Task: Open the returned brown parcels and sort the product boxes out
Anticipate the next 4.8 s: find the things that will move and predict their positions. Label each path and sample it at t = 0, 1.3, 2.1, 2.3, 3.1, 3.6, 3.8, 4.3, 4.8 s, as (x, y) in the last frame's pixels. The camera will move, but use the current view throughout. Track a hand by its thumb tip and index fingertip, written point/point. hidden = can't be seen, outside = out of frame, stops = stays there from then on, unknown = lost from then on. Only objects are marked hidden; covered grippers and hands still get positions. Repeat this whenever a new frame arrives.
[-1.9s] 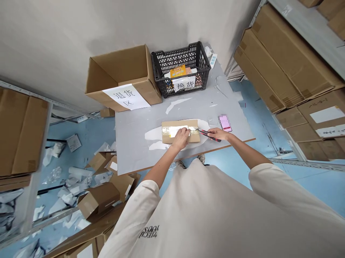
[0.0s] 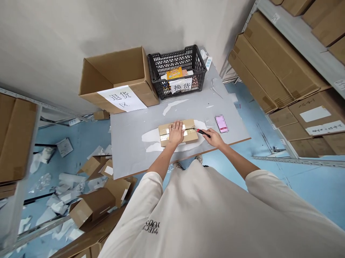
small brown cardboard parcel: (178, 133) (181, 135) (185, 135) (186, 134) (184, 130) (184, 127) (184, 128) (185, 135) (183, 126)
red and black utility knife: (203, 133) (209, 121) (204, 121) (204, 118) (202, 117) (205, 129) (205, 129) (208, 123) (199, 114)
left hand: (184, 131)/(183, 121) (184, 134)/(182, 125) (175, 141)/(167, 130) (174, 135)/(168, 127) (172, 128)/(164, 124) (176, 143)/(168, 137) (173, 143)/(168, 138) (169, 142)/(166, 136) (177, 140)/(174, 130)
right hand: (204, 135)/(201, 129) (210, 123)/(209, 119) (202, 124)/(204, 124) (202, 121)/(204, 121) (200, 118)/(202, 119) (202, 128)/(205, 130) (203, 129)/(206, 130) (206, 123)/(207, 124) (198, 116)/(197, 115)

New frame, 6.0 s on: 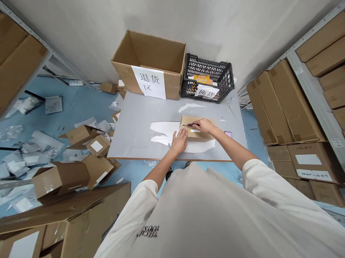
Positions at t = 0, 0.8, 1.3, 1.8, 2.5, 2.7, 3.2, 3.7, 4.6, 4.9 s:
red and black utility knife: (192, 125) (194, 126) (219, 128) (225, 130) (220, 129) (218, 128) (222, 137) (222, 133) (220, 132) (228, 127)
left hand: (185, 141)/(188, 131) (186, 141)/(188, 131) (186, 140)/(187, 130) (197, 138)/(198, 128) (198, 139)/(201, 129) (198, 139)/(201, 129) (198, 139)/(200, 129) (198, 126)/(200, 121) stops
right hand: (193, 125)/(193, 126) (196, 127)/(195, 128) (218, 129)/(217, 131) (229, 130)/(228, 134) (223, 130)/(220, 132) (221, 129)/(219, 130) (222, 137)/(220, 140) (224, 134)/(222, 134) (221, 134)/(218, 130) (227, 129)/(226, 126)

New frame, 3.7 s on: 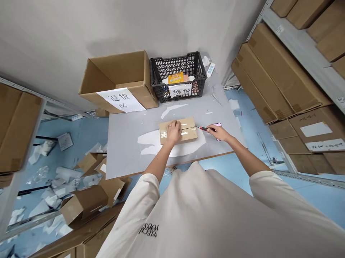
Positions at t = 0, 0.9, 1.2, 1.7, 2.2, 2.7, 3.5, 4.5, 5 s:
small brown cardboard parcel: (178, 131) (178, 130) (179, 131) (179, 131) (177, 133) (173, 134) (169, 133) (168, 135) (168, 135)
red and black utility knife: (205, 129) (204, 128) (211, 121) (192, 119) (189, 125) (183, 136) (193, 127) (195, 131) (191, 128)
left hand: (179, 129)/(181, 123) (181, 128)/(180, 120) (181, 129)/(180, 121) (179, 139)/(176, 131) (168, 141)/(169, 134) (166, 136)/(167, 127) (175, 145)/(178, 130) (180, 144)/(180, 133) (179, 145)/(180, 133)
right hand: (207, 130)/(206, 130) (205, 131)/(202, 127) (211, 124)/(210, 119) (194, 123)/(192, 120) (190, 128)/(190, 126) (184, 139)/(186, 137) (190, 128)/(193, 127) (194, 133)/(196, 133) (193, 130)/(192, 129)

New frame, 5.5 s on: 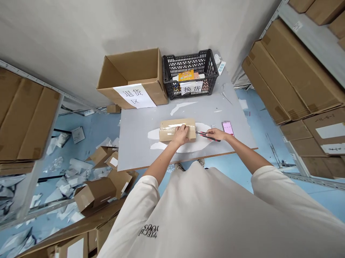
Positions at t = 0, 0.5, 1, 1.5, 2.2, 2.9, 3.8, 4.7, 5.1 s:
red and black utility knife: (208, 135) (206, 130) (202, 131) (203, 130) (203, 128) (209, 129) (201, 125) (217, 131) (217, 136)
left hand: (188, 140)/(190, 129) (183, 128)/(185, 122) (185, 128)/(186, 119) (185, 128)/(186, 119) (184, 128)/(185, 121) (183, 127)/(185, 122) (183, 127)/(184, 122) (167, 138)/(164, 133) (163, 140)/(160, 135)
right hand: (203, 136)/(207, 137) (208, 131)/(206, 131) (205, 134)/(202, 130) (204, 132)/(202, 128) (203, 131)/(201, 127) (209, 133)/(207, 129) (202, 129)/(199, 123) (217, 135)/(217, 133) (199, 123)/(197, 122)

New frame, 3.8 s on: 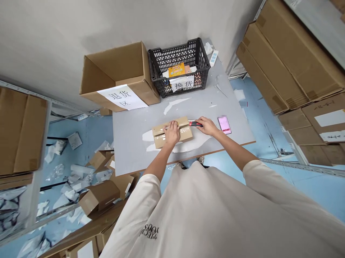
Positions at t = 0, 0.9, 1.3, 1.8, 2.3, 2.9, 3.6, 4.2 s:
red and black utility knife: (195, 124) (213, 127) (215, 133) stops
left hand: (177, 127)/(178, 122) (161, 140)/(158, 135) (158, 142)/(154, 136) (160, 144)/(162, 141) (166, 152)/(166, 138) (162, 152)/(152, 137) (165, 148)/(157, 130) (170, 148)/(165, 125)
right hand: (197, 127)/(194, 122) (213, 131)/(214, 129) (193, 122)/(192, 120) (182, 120)/(182, 111) (183, 125)/(183, 114) (202, 119)/(204, 111) (198, 121)/(194, 116) (183, 135)/(177, 134)

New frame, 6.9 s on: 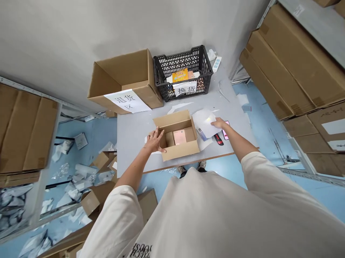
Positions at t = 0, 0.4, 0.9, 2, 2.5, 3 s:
pink product box: (180, 137) (180, 137) (180, 137) (180, 138) (177, 130) hidden
right hand: (211, 125)/(211, 123) (209, 123)/(213, 116) (176, 129)/(175, 128) (178, 134)/(179, 133) (181, 125)/(179, 122) unknown

